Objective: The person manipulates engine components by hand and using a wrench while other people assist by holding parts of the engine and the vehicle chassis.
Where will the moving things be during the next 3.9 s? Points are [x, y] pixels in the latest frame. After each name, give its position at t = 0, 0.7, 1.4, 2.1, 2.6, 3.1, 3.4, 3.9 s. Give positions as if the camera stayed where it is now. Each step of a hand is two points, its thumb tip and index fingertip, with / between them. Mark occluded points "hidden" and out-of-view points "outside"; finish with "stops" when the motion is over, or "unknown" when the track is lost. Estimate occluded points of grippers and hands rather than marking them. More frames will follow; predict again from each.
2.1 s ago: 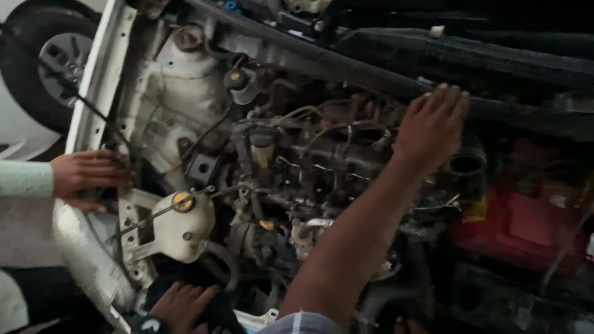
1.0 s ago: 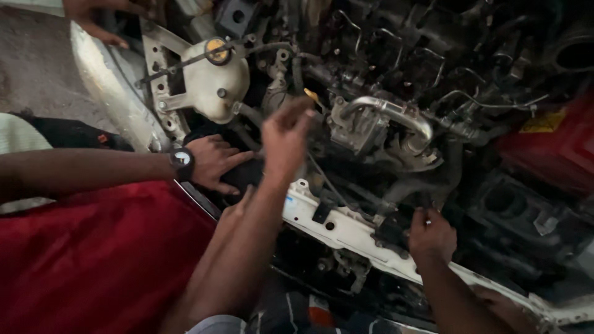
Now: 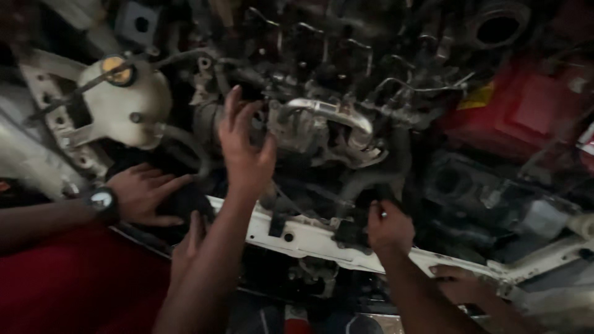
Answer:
left hand: [265, 125]/[258, 103] [252, 118]/[249, 105] [243, 112]/[244, 105] [239, 105]/[240, 97] [228, 104]/[228, 93] [216, 125]/[211, 112] [200, 176]/[229, 140] [288, 103]/[298, 76]

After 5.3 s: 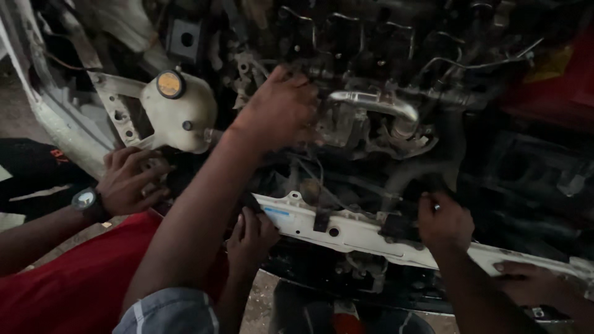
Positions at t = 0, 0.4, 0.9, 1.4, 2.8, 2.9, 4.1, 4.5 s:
left hand: [312, 144]/[304, 121] [311, 145]/[311, 113] [279, 35]/[263, 33] outside/[213, 10] [280, 50]/[282, 49] [281, 51]/[281, 48] [321, 74]/[301, 57] [296, 71]/[277, 61]

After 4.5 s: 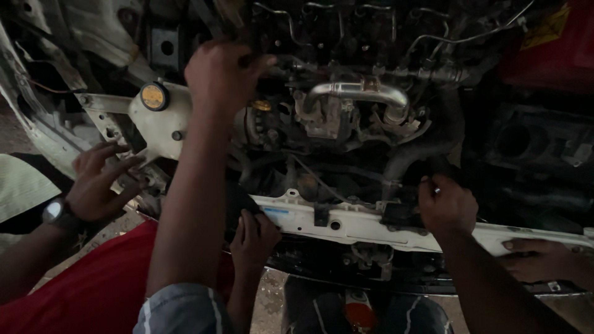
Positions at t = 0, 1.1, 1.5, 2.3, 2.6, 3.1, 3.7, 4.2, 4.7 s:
left hand: [272, 64]/[252, 55] [305, 62]/[305, 53] [316, 76]/[316, 62] [310, 68]/[304, 57] [320, 76]/[311, 50] [309, 77]/[298, 74] [232, 30]/[222, 52] [256, 38]/[255, 27] [251, 46]/[261, 35]

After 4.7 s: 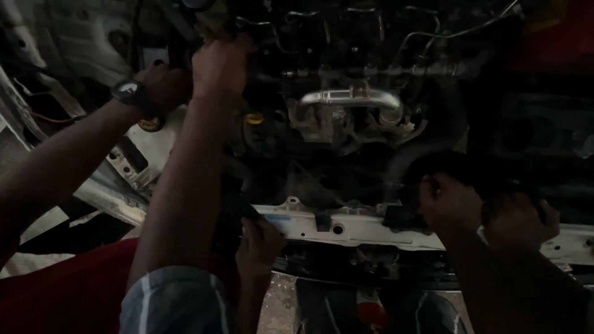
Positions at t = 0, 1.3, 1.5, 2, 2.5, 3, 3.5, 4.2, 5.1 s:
left hand: [241, 55]/[249, 43] [275, 52]/[271, 44] [283, 60]/[270, 46] [282, 63]/[273, 55] [220, 38]/[219, 17] [248, 49]/[246, 35] [240, 35]/[242, 27] [246, 43]/[250, 47] [281, 56]/[288, 36]
right hand: [425, 178]/[429, 188] [420, 183]/[427, 189] [420, 182]/[427, 183] [419, 181]/[425, 183] [421, 177]/[430, 182] [417, 182]/[423, 185] [421, 179]/[426, 184] [418, 185]/[424, 196] [413, 187]/[421, 193]

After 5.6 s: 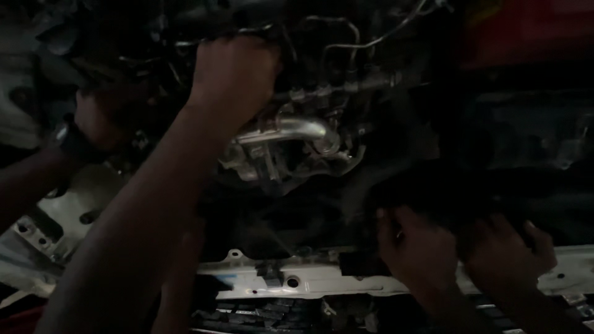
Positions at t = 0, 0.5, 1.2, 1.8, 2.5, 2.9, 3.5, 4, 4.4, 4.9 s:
left hand: [263, 66]/[264, 66] [278, 64]/[267, 61] [273, 67]/[268, 63] [269, 71]/[266, 63] [176, 124]/[171, 101] [175, 115]/[173, 99] [203, 152]/[167, 117] [217, 153]/[183, 113] [221, 161]/[181, 117] [214, 154]/[184, 101]
right hand: [380, 214]/[392, 223] [382, 215]/[393, 229] [383, 215]/[396, 230] [384, 213]/[396, 227] [382, 214]/[394, 225] [390, 210]/[403, 220] [393, 207]/[402, 211] [395, 210]/[404, 211] [397, 208]/[407, 211] [398, 207]/[411, 214]

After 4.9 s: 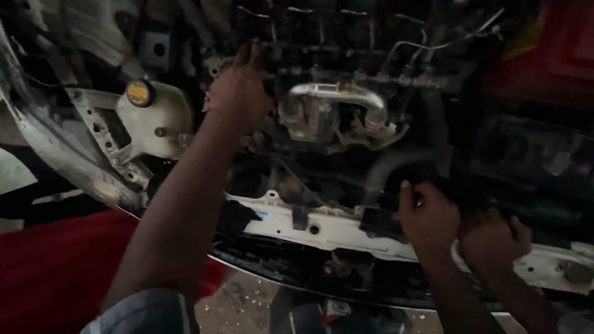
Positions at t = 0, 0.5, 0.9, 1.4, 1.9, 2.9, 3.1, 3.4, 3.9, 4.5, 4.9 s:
silver open-ended wrench: hidden [482, 119] [465, 101] [451, 100] [455, 101] [427, 97] [457, 107] [574, 64] outside [511, 72] [565, 66]
left hand: [261, 96]/[252, 41] [265, 150]/[251, 124] [282, 193]/[277, 178] [284, 195]/[281, 174] [286, 194]/[282, 178] [285, 194]/[284, 178] [283, 193]/[282, 172] [282, 191]/[279, 175] [276, 194]/[270, 182] [282, 193]/[278, 178] [280, 197]/[277, 176]
right hand: [406, 185]/[414, 195] outside/[570, 148] [591, 135]/[543, 122] [545, 148]/[482, 149] [545, 143]/[483, 150] [453, 125]/[431, 121] [487, 148]/[497, 117] outside outside [509, 83]/[495, 88] [569, 89]/[566, 93]

